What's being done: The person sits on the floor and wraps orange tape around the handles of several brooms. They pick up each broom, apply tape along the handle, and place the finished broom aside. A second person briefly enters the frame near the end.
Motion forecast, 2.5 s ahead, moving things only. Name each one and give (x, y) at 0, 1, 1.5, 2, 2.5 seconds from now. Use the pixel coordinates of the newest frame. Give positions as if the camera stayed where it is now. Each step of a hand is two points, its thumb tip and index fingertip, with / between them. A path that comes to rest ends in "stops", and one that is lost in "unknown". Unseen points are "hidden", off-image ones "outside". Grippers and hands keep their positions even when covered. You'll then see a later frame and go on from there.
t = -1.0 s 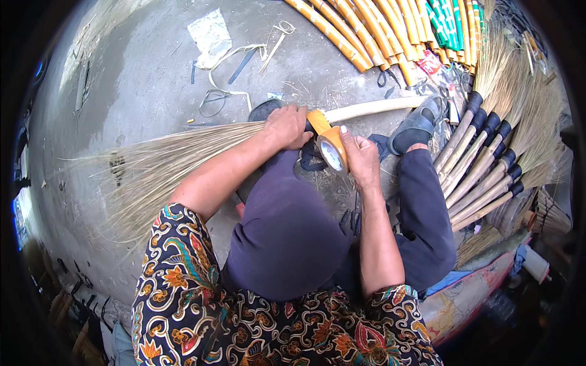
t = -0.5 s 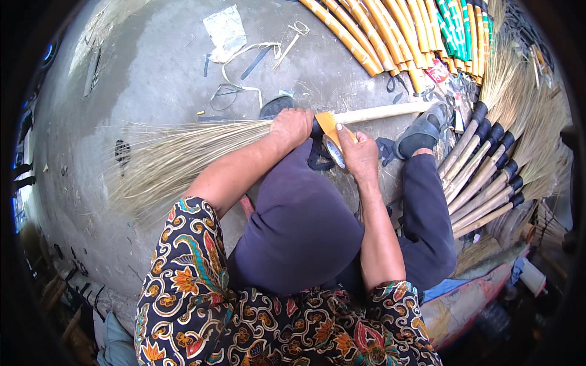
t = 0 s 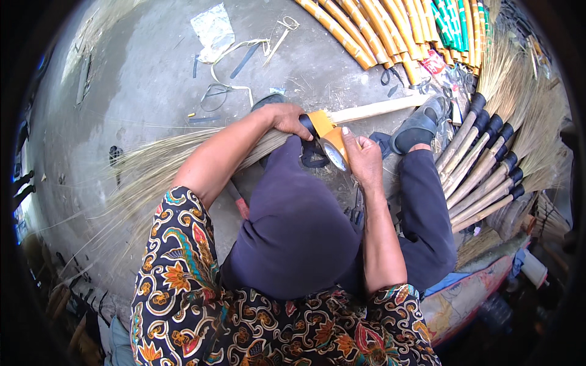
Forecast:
roll of orange tape: (336, 149) (352, 151) (350, 148) (345, 150) (344, 157)
left hand: (309, 143)/(304, 127) (310, 142)/(299, 132) (310, 135)/(303, 110) (302, 138)/(294, 116) (313, 140)/(301, 117)
right hand: (343, 130)/(344, 152) (343, 139)/(353, 158) (344, 133)/(353, 153) (340, 138)/(354, 159) (344, 142)/(348, 163)

